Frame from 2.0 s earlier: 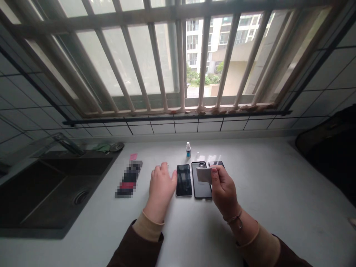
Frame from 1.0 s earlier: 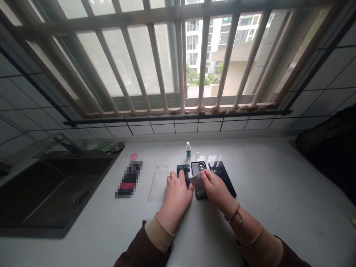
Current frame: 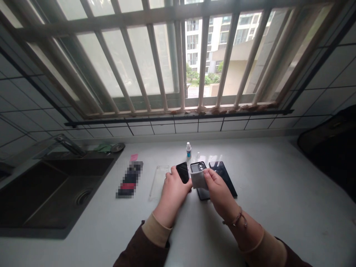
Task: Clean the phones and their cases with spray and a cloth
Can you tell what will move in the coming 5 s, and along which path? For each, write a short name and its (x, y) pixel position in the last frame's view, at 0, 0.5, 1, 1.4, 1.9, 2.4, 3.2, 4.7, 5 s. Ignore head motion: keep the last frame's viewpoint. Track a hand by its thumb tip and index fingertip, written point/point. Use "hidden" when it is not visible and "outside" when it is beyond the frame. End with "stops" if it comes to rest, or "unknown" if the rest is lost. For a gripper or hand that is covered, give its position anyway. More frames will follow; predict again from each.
grey cleaning cloth: (199, 179) (198, 185) (210, 167) (194, 171) (178, 202) (205, 165) (204, 207) (211, 169) (203, 171)
lilac smartphone: (183, 177) (185, 173) (194, 190) (196, 195) (184, 183) (193, 192) (183, 180) (185, 183) (193, 193)
left hand: (190, 178)/(177, 169) (193, 173)/(185, 164) (189, 169)/(208, 180) (190, 171)/(206, 177) (177, 166)/(193, 170) (189, 170)/(208, 181) (178, 166)/(193, 168) (180, 165)/(196, 167) (194, 174)/(204, 190)
right hand: (203, 171)/(198, 176) (201, 172)/(193, 174) (214, 166)/(208, 163) (198, 181)/(189, 172) (188, 207)/(177, 208) (210, 168)/(204, 164) (202, 185)/(195, 190) (216, 162)/(209, 164) (208, 169)/(202, 169)

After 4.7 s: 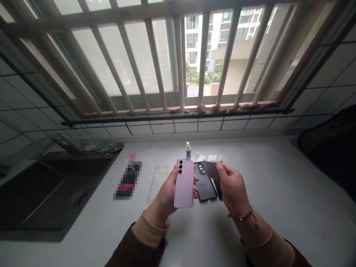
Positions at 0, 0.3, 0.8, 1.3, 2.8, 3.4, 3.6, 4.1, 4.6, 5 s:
grey cleaning cloth: (211, 170) (202, 172) (203, 173) (206, 172) (209, 169) (186, 184) (185, 200) (192, 173) (177, 210) (199, 190)
lilac smartphone: (184, 184) (192, 194) (193, 200) (192, 195) (187, 193) (186, 189) (181, 185) (192, 200) (183, 188) (180, 183)
left hand: (179, 165)/(195, 168) (194, 175)/(204, 191) (195, 178)/(207, 191) (199, 180)/(201, 180) (182, 168)/(201, 176) (177, 168)/(193, 172) (171, 166)/(187, 170) (190, 172)/(202, 182) (175, 167)/(190, 174) (171, 164)/(188, 169)
right hand: (216, 163)/(209, 164) (208, 170)/(201, 170) (211, 173)/(204, 168) (211, 167)/(205, 168) (215, 167)/(209, 165) (193, 193)/(184, 190) (190, 203)/(184, 206) (200, 181)/(193, 174) (186, 220)/(174, 227) (202, 177)/(197, 184)

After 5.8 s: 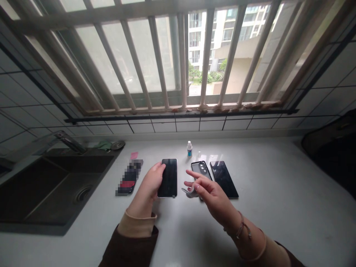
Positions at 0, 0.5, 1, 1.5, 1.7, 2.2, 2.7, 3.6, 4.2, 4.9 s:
grey cleaning cloth: (190, 191) (191, 196) (191, 196) (191, 196) (190, 197) (191, 195) (204, 183) (201, 188) (209, 175) (199, 169)
lilac smartphone: (168, 178) (157, 180) (160, 181) stops
black-rimmed translucent phone case: (202, 178) (202, 178) (202, 178) (202, 178) (202, 178) (202, 178) (202, 182) (196, 182) (190, 182) (201, 197)
left hand: (166, 165)/(169, 164) (155, 167)/(158, 170) (164, 170)/(155, 171) (168, 173)/(158, 175) (169, 173)/(159, 176) (169, 170)/(157, 168) (197, 180)/(192, 186) unknown
right hand: (195, 185)/(192, 194) (195, 184)/(192, 193) (195, 185)/(192, 194) (194, 185)/(191, 194) (193, 185)/(192, 195) (194, 183)/(191, 192) (208, 173)/(205, 178) (200, 174)/(201, 182) (214, 164)/(209, 169) (202, 177)/(196, 170)

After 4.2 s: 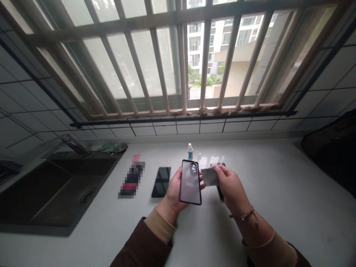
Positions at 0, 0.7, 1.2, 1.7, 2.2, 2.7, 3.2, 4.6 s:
grey cleaning cloth: (210, 177) (199, 170) (190, 184) (212, 173) (215, 168) (218, 163) (195, 175) (191, 180)
black-rimmed translucent phone case: (190, 182) (201, 197) (195, 186) (194, 185) (195, 188) (198, 191) (197, 189) (192, 186)
left hand: (184, 167)/(198, 169) (196, 173)/(210, 176) (188, 168)/(203, 176) (187, 167)/(202, 168) (190, 168)/(206, 170) (191, 170)/(209, 173) (191, 169)/(206, 169) (188, 168)/(201, 170)
right hand: (214, 166)/(209, 170) (203, 178)/(197, 172) (193, 191)/(186, 190) (219, 166)/(212, 167) (221, 161)/(218, 162) (217, 166)/(213, 161) (199, 184)/(189, 177) (197, 186)/(188, 183)

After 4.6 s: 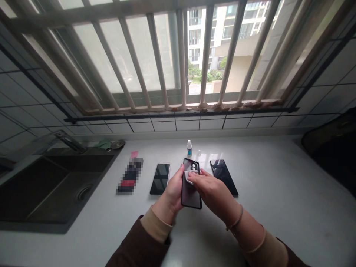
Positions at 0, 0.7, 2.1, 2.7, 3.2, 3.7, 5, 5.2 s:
grey cleaning cloth: (190, 177) (215, 161) (191, 190) (204, 170) (193, 180) (194, 185) (194, 183) (198, 180)
black-rimmed translucent phone case: (191, 184) (190, 183) (182, 175) (185, 178) (189, 180) (184, 176) stops
left hand: (187, 165)/(201, 167) (185, 164)/(197, 167) (175, 160)/(181, 159) (176, 161)/(182, 158) (184, 165)/(183, 156) (177, 162)/(176, 155) (176, 163)/(177, 156) (172, 161)/(177, 156)
right hand: (196, 183)/(187, 181) (217, 165)/(212, 160) (193, 185)/(194, 192) (208, 170)/(204, 168) (197, 180)/(191, 178) (197, 180)/(195, 185) (196, 178)/(193, 183) (202, 171)/(198, 177)

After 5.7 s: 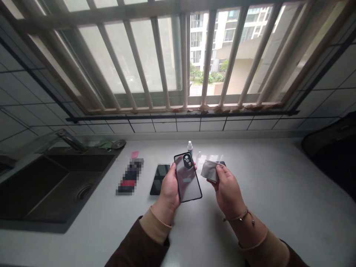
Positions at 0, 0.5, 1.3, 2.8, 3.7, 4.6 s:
grey cleaning cloth: (210, 171) (205, 174) (208, 169) (186, 196) (207, 169) (194, 178)
black-rimmed translucent phone case: (187, 177) (191, 183) (192, 190) (182, 183) (180, 186) (181, 175)
left hand: (177, 162)/(188, 160) (191, 168)/(193, 168) (195, 172)/(195, 176) (182, 165)/(193, 167) (184, 165)/(200, 170) (175, 163)/(181, 163)
right hand: (215, 164)/(212, 164) (212, 166)/(207, 166) (210, 169)/(206, 166) (195, 195)/(185, 191) (212, 169)/(206, 166) (198, 184)/(191, 177)

